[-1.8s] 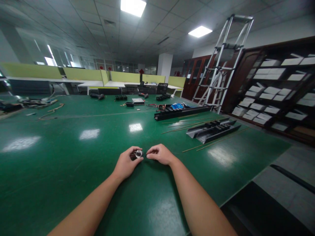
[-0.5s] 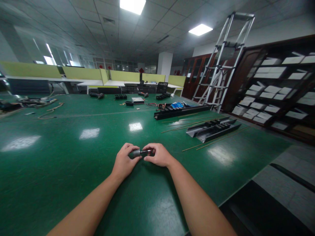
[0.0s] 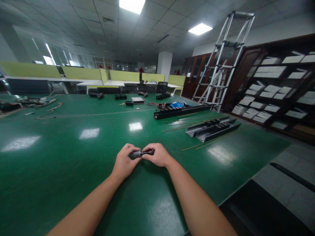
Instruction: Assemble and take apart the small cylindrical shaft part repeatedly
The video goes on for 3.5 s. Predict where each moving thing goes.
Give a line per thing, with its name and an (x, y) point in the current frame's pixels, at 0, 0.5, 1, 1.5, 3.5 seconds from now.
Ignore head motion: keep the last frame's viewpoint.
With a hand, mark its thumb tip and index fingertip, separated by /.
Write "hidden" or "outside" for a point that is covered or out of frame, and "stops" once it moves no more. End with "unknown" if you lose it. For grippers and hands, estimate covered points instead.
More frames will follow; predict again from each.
left hand: (140, 156)/(141, 151) (140, 156)/(139, 151) (139, 156)/(139, 151) (138, 156)/(138, 149) (114, 167)/(117, 150)

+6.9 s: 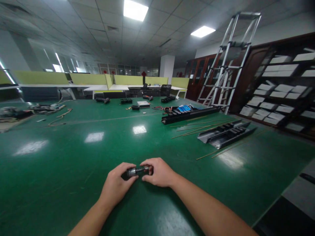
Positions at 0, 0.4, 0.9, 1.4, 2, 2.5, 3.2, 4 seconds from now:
right hand: (143, 180)/(140, 169) (143, 178)/(140, 171) (142, 179)/(140, 174) (142, 177)/(140, 174) (141, 178)/(141, 174) (143, 175)/(142, 172) (146, 173)/(145, 170) (148, 171)/(147, 168)

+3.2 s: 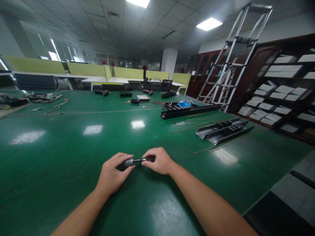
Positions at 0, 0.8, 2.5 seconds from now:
left hand: (133, 165)/(134, 157) (133, 164)/(133, 156) (126, 181)/(129, 163)
right hand: (143, 164)/(142, 161) (145, 162)/(145, 160) (146, 173)/(147, 171)

